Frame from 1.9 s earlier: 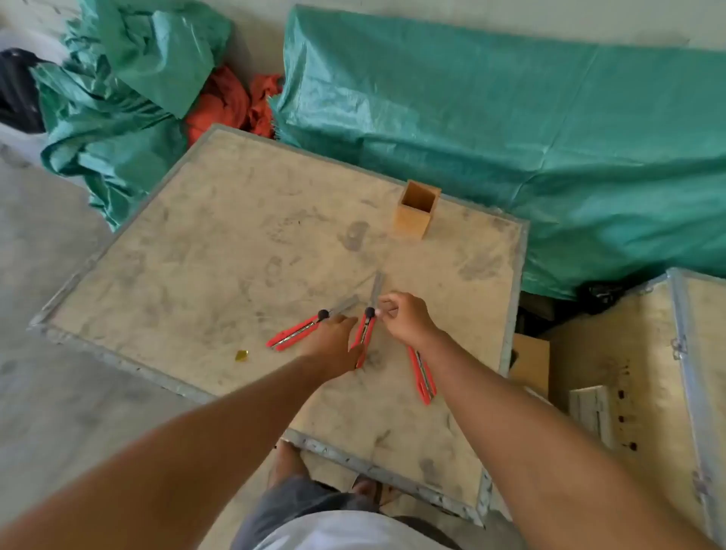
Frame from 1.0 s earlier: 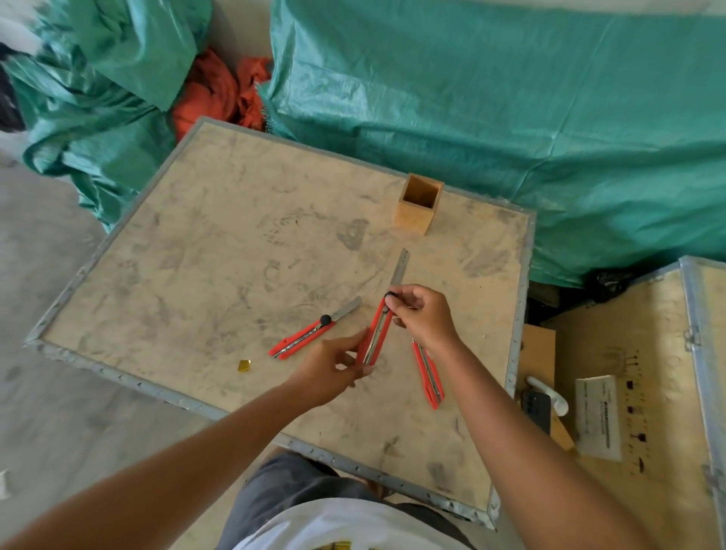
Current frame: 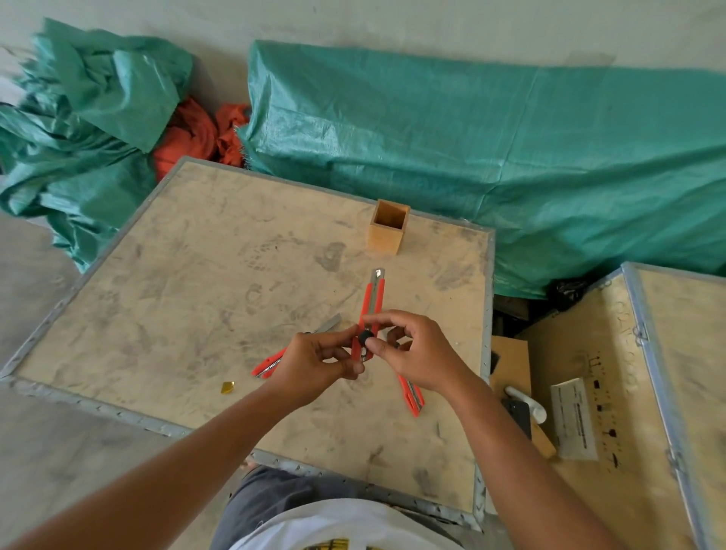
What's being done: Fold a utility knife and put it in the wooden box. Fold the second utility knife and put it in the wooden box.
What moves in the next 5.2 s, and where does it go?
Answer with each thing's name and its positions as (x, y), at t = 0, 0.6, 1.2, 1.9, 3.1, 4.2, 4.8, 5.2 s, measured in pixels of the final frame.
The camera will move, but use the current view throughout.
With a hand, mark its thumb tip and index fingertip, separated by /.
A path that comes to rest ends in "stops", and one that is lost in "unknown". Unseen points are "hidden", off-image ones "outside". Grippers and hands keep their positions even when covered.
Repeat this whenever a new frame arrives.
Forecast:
red utility knife: (371, 313) (387, 299) (412, 194) (401, 213) stops
red utility knife: (273, 362) (273, 362) (273, 362) (273, 362) (294, 353) (373, 279) (384, 264) (397, 246)
left hand: (357, 366)/(363, 328) (368, 356)/(374, 316) (384, 223)/(380, 202) (378, 223)/(376, 209) (280, 376)/(287, 362) (352, 334)/(359, 297) (367, 318)/(369, 281) (380, 287)/(382, 254)
right hand: (368, 342)/(363, 323) (382, 307)/(389, 313) (415, 197)/(415, 185) (413, 218)/(407, 204) (304, 338)/(309, 335) (362, 309)/(369, 299) (374, 293)/(378, 284) (402, 246)/(400, 234)

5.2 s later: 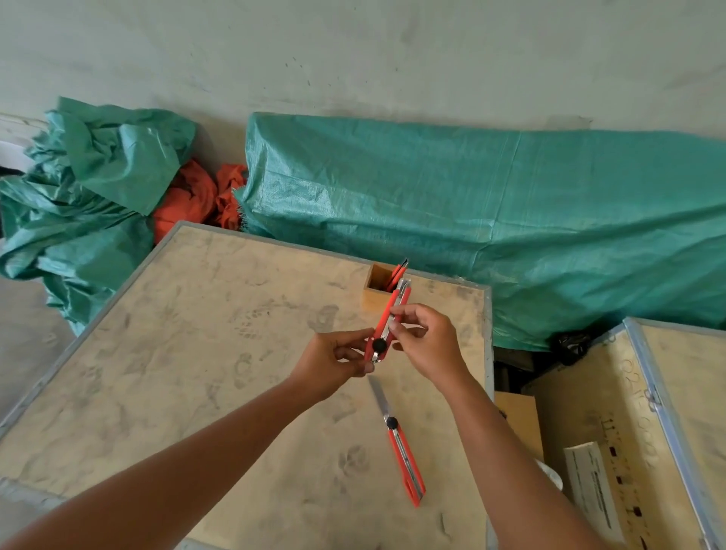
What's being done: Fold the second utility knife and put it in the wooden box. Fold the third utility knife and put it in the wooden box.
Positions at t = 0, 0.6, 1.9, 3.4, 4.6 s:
red utility knife: (388, 322) (408, 259) (395, 269) stops
red utility knife: (404, 456) (404, 456) (404, 456) (406, 398) (408, 310)
left hand: (372, 370)/(373, 332) (373, 288)/(366, 265) (374, 300)/(366, 285) (390, 432)/(399, 401) (383, 346)/(390, 326)
right hand: (394, 323)/(390, 311) (412, 269)/(407, 253) (408, 308)/(407, 296) (415, 372)/(411, 361) (400, 336)/(404, 323)

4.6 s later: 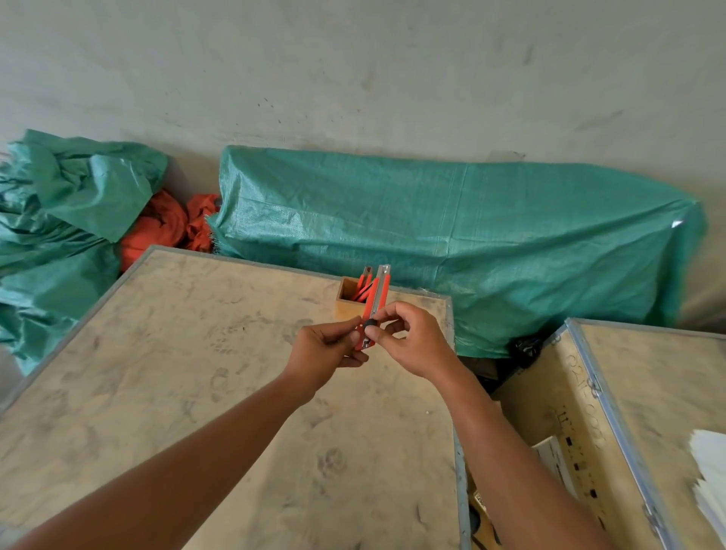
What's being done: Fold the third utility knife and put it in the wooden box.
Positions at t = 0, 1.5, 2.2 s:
red utility knife: (375, 306) (371, 263) (362, 281)
left hand: (355, 338)/(361, 321) (345, 289)/(350, 276) (345, 301)/(345, 278)
right hand: (369, 328)/(373, 317) (376, 264)/(373, 252) (361, 288)/(359, 280)

